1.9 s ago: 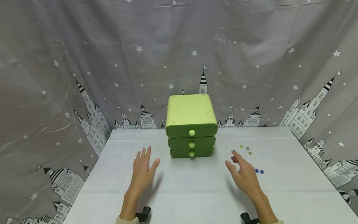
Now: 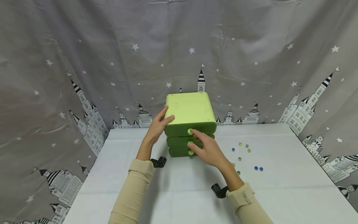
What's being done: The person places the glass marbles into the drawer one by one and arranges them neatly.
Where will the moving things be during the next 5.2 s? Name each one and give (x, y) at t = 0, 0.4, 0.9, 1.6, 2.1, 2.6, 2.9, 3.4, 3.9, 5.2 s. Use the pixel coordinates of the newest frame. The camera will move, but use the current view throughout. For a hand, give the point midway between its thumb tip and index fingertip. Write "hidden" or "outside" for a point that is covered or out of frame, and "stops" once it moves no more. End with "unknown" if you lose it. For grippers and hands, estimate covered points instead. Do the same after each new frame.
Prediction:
green top drawer with round knob: (191, 129) (191, 129) (191, 129) (190, 129) (190, 132) (190, 136) (190, 138) (190, 141) stops
right hand: (182, 137) (181, 135) (181, 133) (182, 133) (181, 136) (182, 142) (182, 146) (182, 153) (182, 155) (198, 159)

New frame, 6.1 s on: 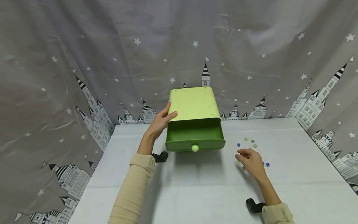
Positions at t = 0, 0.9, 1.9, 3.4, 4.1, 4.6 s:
yellow glass marble: (239, 160) (239, 160) (239, 161) (244, 155) (243, 152) (238, 148)
right hand: (230, 153) (232, 160) (232, 161) (236, 156) (235, 153) (230, 149)

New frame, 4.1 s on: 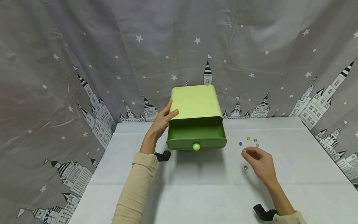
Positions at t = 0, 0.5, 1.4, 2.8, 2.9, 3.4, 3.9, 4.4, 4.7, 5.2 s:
yellow glass marble: (244, 151) (240, 146) (230, 140) (209, 125) hidden hidden hidden hidden hidden hidden
right hand: (236, 152) (232, 148) (222, 142) (202, 126) (201, 126) (201, 127) (202, 130) (216, 132) (228, 134) (241, 142)

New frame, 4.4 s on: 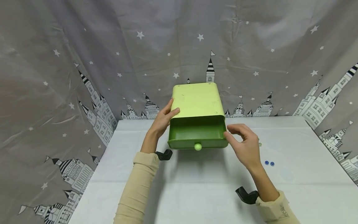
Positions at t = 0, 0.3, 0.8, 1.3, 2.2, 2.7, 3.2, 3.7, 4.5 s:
right hand: (219, 131) (231, 133) (243, 141) (247, 151) (243, 159) (241, 164) (241, 165) stops

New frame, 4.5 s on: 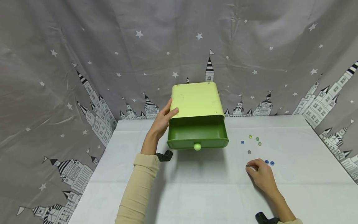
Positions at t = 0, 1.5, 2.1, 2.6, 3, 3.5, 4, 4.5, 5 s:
dark grey glass marble: (247, 166) (248, 164) (248, 159) (249, 155) (245, 154) (243, 152) (239, 147) (238, 143) (234, 138)
right hand: (240, 167) (241, 164) (241, 159) (241, 155) (238, 155) (236, 152) (232, 148) (231, 145) (227, 140)

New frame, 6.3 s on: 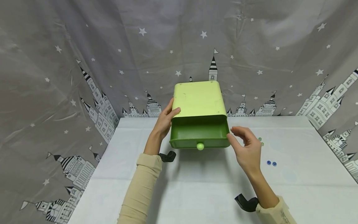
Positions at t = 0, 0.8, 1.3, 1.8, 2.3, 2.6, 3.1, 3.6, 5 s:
right hand: (222, 131) (228, 135) (233, 141) (238, 145) (240, 149) (243, 150) stops

